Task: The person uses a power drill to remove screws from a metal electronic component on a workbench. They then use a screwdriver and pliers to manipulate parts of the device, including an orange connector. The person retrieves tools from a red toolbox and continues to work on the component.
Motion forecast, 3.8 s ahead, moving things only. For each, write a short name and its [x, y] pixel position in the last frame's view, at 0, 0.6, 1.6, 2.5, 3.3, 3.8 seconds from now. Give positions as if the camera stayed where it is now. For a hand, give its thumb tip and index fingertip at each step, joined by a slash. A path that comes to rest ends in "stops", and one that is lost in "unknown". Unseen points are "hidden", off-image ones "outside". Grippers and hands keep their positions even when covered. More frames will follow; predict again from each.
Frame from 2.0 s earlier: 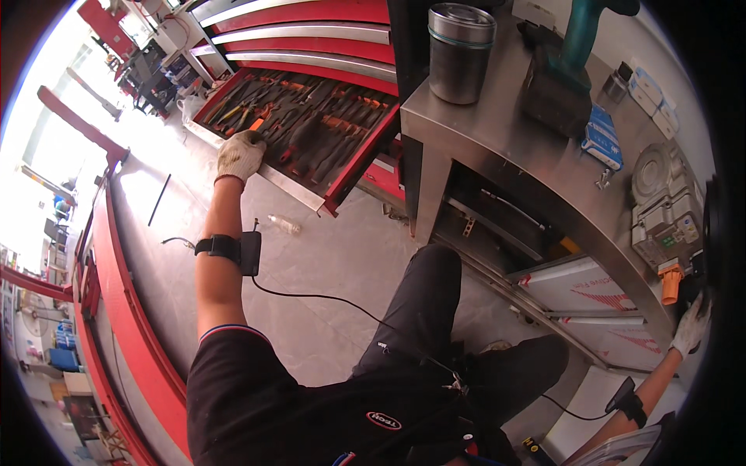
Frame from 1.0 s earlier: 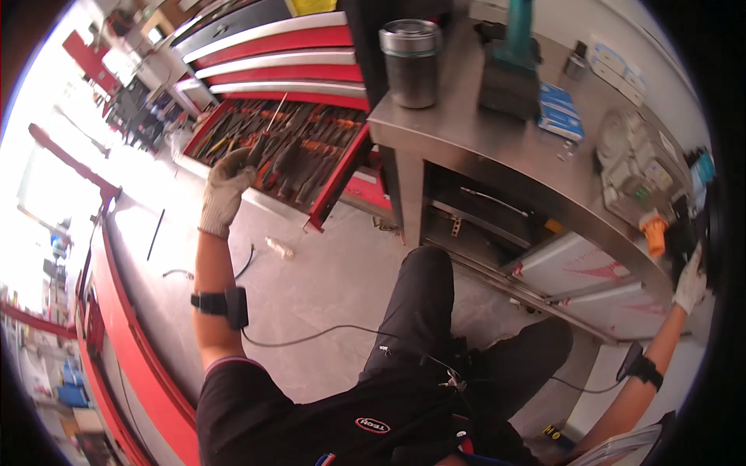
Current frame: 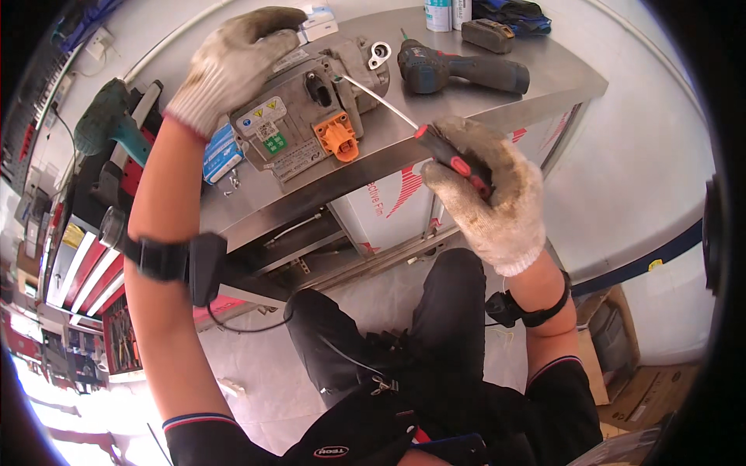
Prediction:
red and black screwdriver: [427, 135] [386, 111] [379, 106] [365, 111] [363, 105] [368, 101]
gray metal component with orange connector: [305, 107] [318, 109] [331, 109] [343, 99] [332, 104] [326, 105]
left hand: [293, 41]/[290, 25] [313, 46]/[313, 41] [321, 48]/[321, 53] [323, 44]/[321, 41] [320, 43]/[318, 36] [314, 44]/[317, 38]
right hand: [433, 174]/[440, 130] [397, 146]/[398, 99] [403, 144]/[384, 113] [372, 142]/[393, 72] [387, 136]/[388, 92] [388, 142]/[382, 98]

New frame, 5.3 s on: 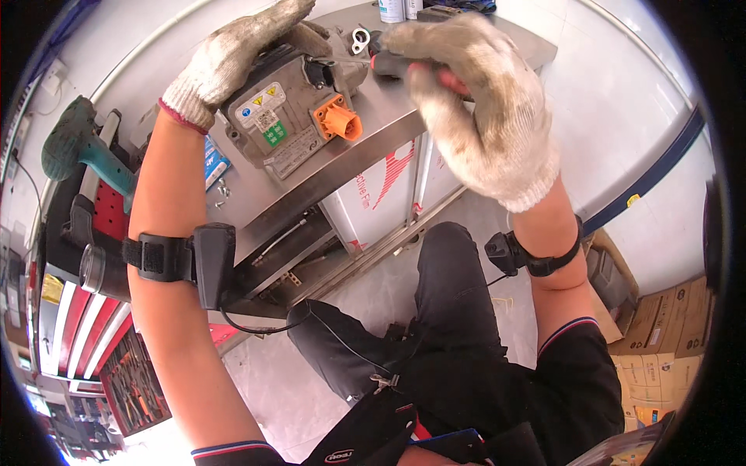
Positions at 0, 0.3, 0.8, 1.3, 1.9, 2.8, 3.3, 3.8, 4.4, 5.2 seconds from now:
red and black screwdriver: [392, 65] [389, 66] [391, 60] [399, 62] [392, 71] [399, 101] [393, 112] [385, 115] [389, 122] [390, 117]
left hand: [293, 4]/[324, 43] outside/[324, 38] [301, 35]/[321, 48] [314, 70]/[332, 52] [304, 53]/[326, 50] [285, 68]/[320, 53] [287, 63]/[311, 50] [291, 57]/[309, 46] [308, 63]/[306, 55] [198, 179]/[200, 166]
right hand: [416, 80]/[401, 34] [406, 81]/[394, 31] [425, 79]/[410, 39] [430, 80]/[408, 48] [428, 110]/[410, 82] [433, 135]/[410, 114] [411, 134]/[402, 109] [385, 144]/[395, 111] [378, 144]/[402, 123] [398, 144]/[398, 109]

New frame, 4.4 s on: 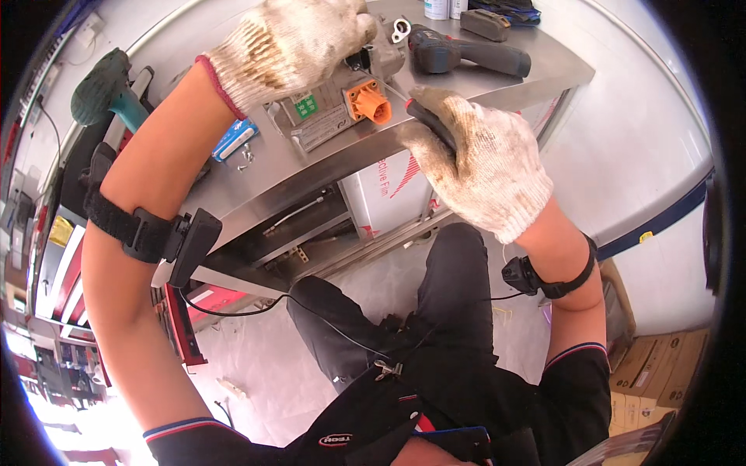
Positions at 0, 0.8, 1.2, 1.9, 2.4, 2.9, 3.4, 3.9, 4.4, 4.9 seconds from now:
red and black screwdriver: [418, 112] [421, 108] [426, 106] [416, 97] [418, 94] [414, 94] [409, 91] [426, 113] [421, 99] [418, 100]
gray metal component with orange connector: [325, 89] [325, 89] [325, 89] [315, 79] [314, 78] [318, 80] [325, 82] stops
left hand: [348, 44]/[347, 37] [224, 141]/[228, 129] [226, 104]/[224, 89] [319, 16]/[318, 14] [337, 20]/[330, 19] [340, 22]/[319, 20] [362, 25]/[338, 30] [364, 27]/[351, 31] [380, 24]/[364, 29] [380, 26]/[369, 36]
right hand: [405, 130]/[431, 115] [424, 135]/[429, 102] [419, 128]/[428, 94] [412, 117]/[431, 109] [415, 115]/[426, 102] [439, 129]/[445, 121] [412, 114]/[409, 84] [435, 142]/[419, 101] [432, 126]/[415, 94] [450, 125]/[413, 95]

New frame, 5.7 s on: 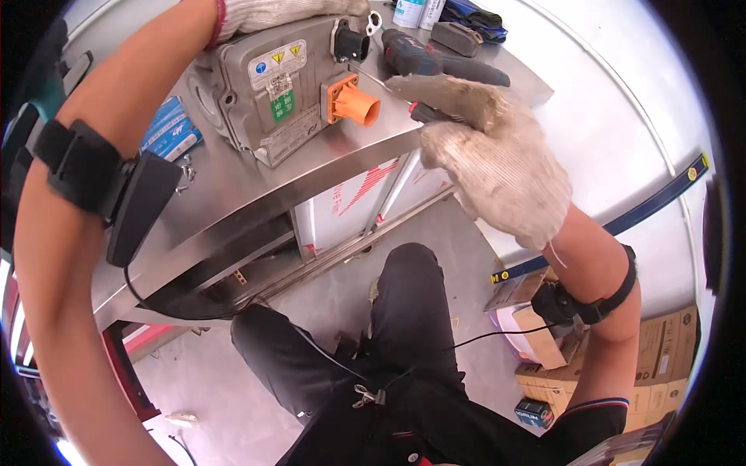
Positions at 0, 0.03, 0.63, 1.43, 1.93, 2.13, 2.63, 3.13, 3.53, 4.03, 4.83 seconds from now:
red and black screwdriver: [422, 112] [423, 113] [428, 108] [418, 42] [417, 100] [431, 108] [431, 90] [433, 94] [450, 85] [463, 79] [442, 90]
gray metal component with orange connector: [289, 84] [289, 84] [278, 89] [295, 109] [264, 90] [274, 76] [274, 62] [277, 70] stops
left hand: [368, 11]/[338, 23] [367, 9]/[337, 26] [375, 18]/[352, 21] [349, 99]/[369, 60] [359, 107]/[357, 85] [365, 95]/[370, 81] [375, 79]/[383, 71] [121, 358]/[103, 341] [72, 415]/[65, 414] [76, 380]/[76, 386] unknown
right hand: [440, 140]/[409, 101] [441, 139]/[409, 100] [443, 129]/[409, 91] [448, 83]/[430, 44] [449, 102]/[430, 57] [473, 101]/[450, 62] [445, 119]/[435, 82] [448, 121]/[435, 84] [466, 111]/[458, 84] [476, 111]/[465, 83] [438, 109]/[428, 71]

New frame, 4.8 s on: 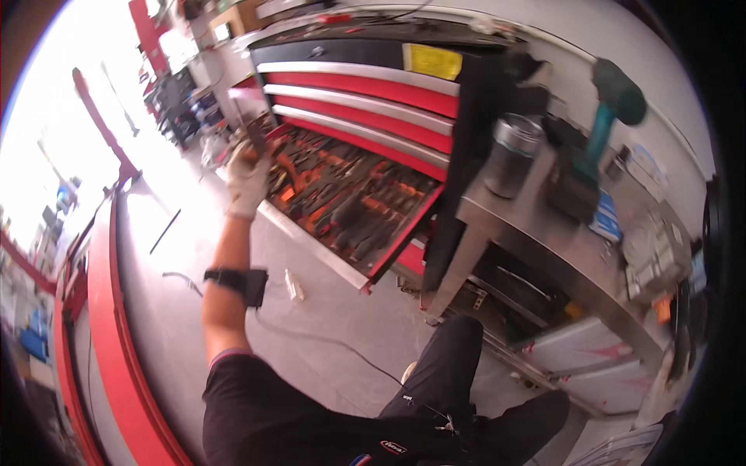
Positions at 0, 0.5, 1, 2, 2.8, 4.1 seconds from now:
red and black screwdriver: [680, 338] [672, 338] [673, 327] [676, 334] [674, 337] [675, 322]
orange-handled pliers: [259, 146] [581, 349] [626, 358] hidden hidden [635, 444]
left hand: [261, 158]/[259, 147] [595, 332]/[629, 327] [650, 349]/[665, 338] [648, 356]/[670, 345] [654, 348]/[665, 343] [657, 336]/[668, 334]
right hand: [672, 345]/[683, 323] [666, 345]/[682, 324] [651, 375]/[665, 338] unknown

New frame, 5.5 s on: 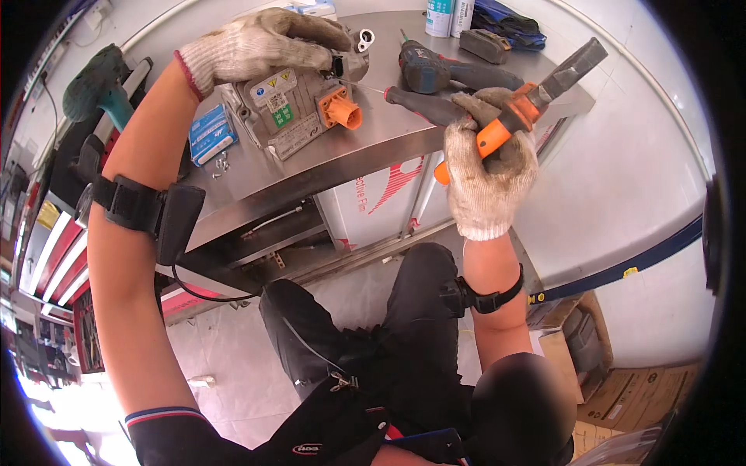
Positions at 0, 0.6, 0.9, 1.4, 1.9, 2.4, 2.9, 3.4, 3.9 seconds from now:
red and black screwdriver: [402, 98] [401, 96] [398, 101] [409, 91] [409, 89] [411, 89] [405, 93] [407, 86] [407, 82]
orange-handled pliers: [522, 108] [521, 112] [500, 111] [497, 98] [519, 161] [507, 174] [527, 168] [480, 170] [492, 161]
left hand: [328, 66]/[345, 46] [330, 58]/[343, 52] [333, 55]/[339, 53] [362, 82]/[363, 83] [361, 87]/[363, 85] [361, 87]/[361, 84] [348, 82]/[351, 78] [355, 85]/[357, 81] [356, 84]/[357, 80]
right hand: [457, 128]/[471, 97] [454, 129]/[481, 92] [459, 126]/[459, 110] [465, 104]/[458, 100] [457, 171]/[463, 148] [435, 201]/[441, 186] [466, 185]/[474, 169] [431, 194]/[434, 184] [455, 184]/[462, 170]

